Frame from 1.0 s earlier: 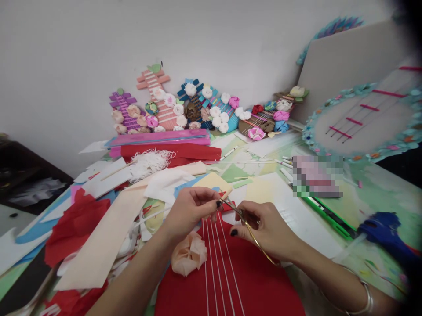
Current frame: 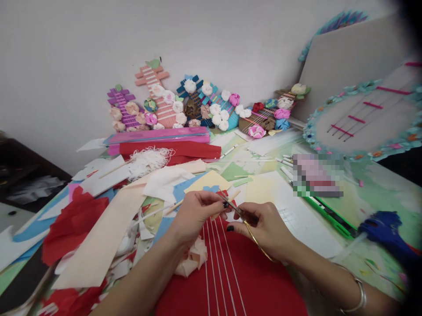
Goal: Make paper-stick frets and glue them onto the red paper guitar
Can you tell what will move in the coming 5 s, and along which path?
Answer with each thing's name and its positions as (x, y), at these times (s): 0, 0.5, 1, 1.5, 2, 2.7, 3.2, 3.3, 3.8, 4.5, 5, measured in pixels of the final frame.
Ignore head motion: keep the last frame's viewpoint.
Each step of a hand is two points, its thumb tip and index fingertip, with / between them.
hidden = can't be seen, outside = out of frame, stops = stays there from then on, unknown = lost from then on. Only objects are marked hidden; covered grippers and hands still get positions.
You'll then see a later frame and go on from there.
gold-handled scissors: (245, 224) (245, 222) (245, 218) (247, 219) (260, 190) (273, 193) stops
cream paper stick: (226, 199) (225, 199) hidden hidden hidden (211, 196) (194, 179) (217, 181) (239, 173) (246, 229) (251, 263)
red paper guitar: (222, 268) (222, 268) (222, 268) (222, 268) (222, 268) (219, 266) (229, 198) (238, 191) (230, 211) (201, 270) (201, 268)
left hand: (228, 204)/(230, 208) (228, 202)/(229, 205) (228, 202)/(230, 202) (227, 201)/(219, 196) (226, 206)/(219, 199) (212, 195)/(214, 196) (195, 210)/(203, 208) (208, 205)/(217, 207) (247, 194)/(250, 188) (245, 256)/(254, 255) (244, 280)/(255, 274)
right hand: (228, 226)/(238, 226) (228, 224)/(241, 228) (230, 221)/(239, 222) (232, 223)/(239, 218) (263, 199)/(261, 193) (242, 238)/(244, 239) (263, 199)/(263, 200) (263, 203)/(264, 202) (258, 227)/(256, 225) outside/(244, 291) outside

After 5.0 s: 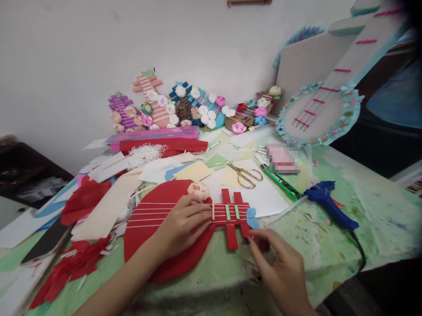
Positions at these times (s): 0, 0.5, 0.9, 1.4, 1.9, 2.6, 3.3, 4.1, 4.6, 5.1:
cream paper stick: (213, 211) (213, 209) (215, 211) (217, 212) (218, 212) (218, 212) (219, 212) (218, 212) (214, 213) (200, 209)
blue hot glue gun: (328, 200) (328, 200) (328, 200) (328, 200) (328, 200) (328, 200) (328, 200) (327, 199) (324, 207) (318, 224)
left hand: (207, 220)/(215, 217) (213, 219)/(215, 198) (215, 218)/(216, 203) (221, 220)/(221, 204) (219, 220)/(223, 203) (219, 221)/(224, 202) (221, 222)/(225, 202) (220, 221)/(224, 204) (213, 219)/(218, 201) (195, 222)/(202, 196)
right hand: (251, 244)/(248, 241) (246, 235)/(255, 209) (246, 237)/(253, 210) (245, 237)/(254, 210) (246, 237)/(254, 210) (247, 238)/(254, 211) (247, 236)/(253, 211) (319, 205)/(338, 200) unknown

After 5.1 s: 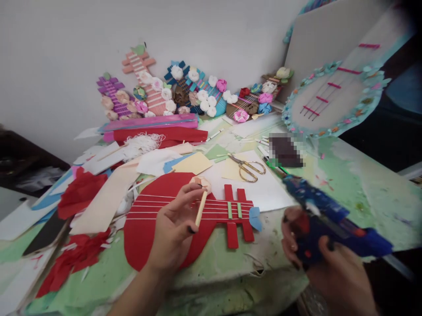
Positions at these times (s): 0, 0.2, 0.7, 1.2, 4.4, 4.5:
cream paper stick: (201, 209) (202, 212) (209, 215) (209, 216) (212, 219) (212, 219)
blue hot glue gun: (326, 224) (289, 248) (282, 251) (275, 254) (273, 248) (274, 247)
left hand: (196, 225)/(203, 194) (193, 227)/(203, 197) (201, 230)/(212, 200) (199, 232)/(212, 201) (205, 231)/(214, 201) (204, 231)/(214, 201)
right hand: (322, 235)/(291, 223) (282, 262)/(260, 273) unknown

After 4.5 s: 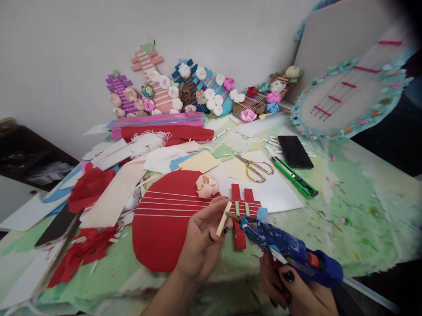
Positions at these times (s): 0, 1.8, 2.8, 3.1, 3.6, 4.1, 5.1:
cream paper stick: (224, 219) (210, 217) (228, 207) (223, 211) (217, 213) (213, 207) (213, 200)
red paper guitar: (187, 213) (187, 213) (187, 213) (187, 213) (182, 211) (179, 206) (180, 207)
blue hot glue gun: (289, 249) (321, 248) (343, 209) stops
left hand: (217, 231)/(225, 200) (199, 229)/(211, 202) (227, 218)/(232, 194) (223, 222)/(224, 195) (219, 223)/(213, 197) (217, 216)/(212, 194) (215, 209)/(215, 192)
right hand: (278, 272)/(269, 274) (312, 263)/(303, 248) (298, 286)/(291, 264) (253, 267)/(243, 247) (243, 256)/(237, 240) (242, 213)/(236, 203) (242, 217)/(237, 205)

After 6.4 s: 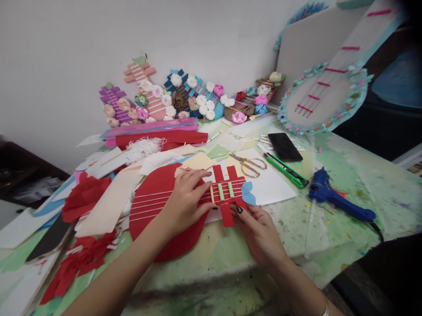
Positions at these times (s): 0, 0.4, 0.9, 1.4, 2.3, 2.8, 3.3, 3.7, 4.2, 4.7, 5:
cream paper stick: (212, 195) (213, 195) (213, 196) (215, 200) (216, 201) (223, 194) (209, 162) (200, 150) (191, 172) (191, 174) (194, 176)
red paper guitar: (180, 205) (180, 204) (180, 206) (180, 210) (181, 210) (190, 206) (183, 202) (186, 201) (189, 227) (190, 228) (194, 228)
left hand: (214, 201)/(214, 186) (214, 201)/(217, 186) (214, 202)/(216, 187) (216, 207)/(220, 190) (216, 210)/(217, 189) (172, 169)/(163, 147) (147, 194)/(156, 186) (140, 209)/(144, 198) unknown
right hand: (239, 207)/(233, 198) (239, 207)/(234, 198) (239, 209)/(235, 195) (238, 207)/(234, 197) (240, 207)/(235, 194) (248, 199)/(243, 193) (230, 150)/(230, 150) (212, 155)/(210, 147) (204, 174)/(202, 163) (203, 179)/(199, 163) (203, 180)/(200, 162)

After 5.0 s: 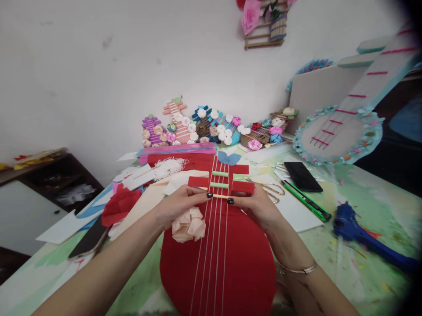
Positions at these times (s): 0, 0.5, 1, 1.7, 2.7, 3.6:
cream paper stick: (220, 197) (220, 197) (220, 198) (218, 198) (220, 196) (185, 162)
red paper guitar: (217, 246) (219, 246) (220, 247) (220, 247) (222, 245) (193, 199)
left hand: (212, 196)/(212, 202) (214, 199)/(214, 207) (213, 199)/(213, 209) (209, 198)/(206, 205) (182, 195)/(194, 204) (162, 225)/(168, 213)
right hand: (229, 201)/(225, 186) (229, 201)/(225, 187) (228, 201)/(224, 187) (230, 200)/(226, 188) (232, 198)/(227, 186) (250, 176)/(245, 179)

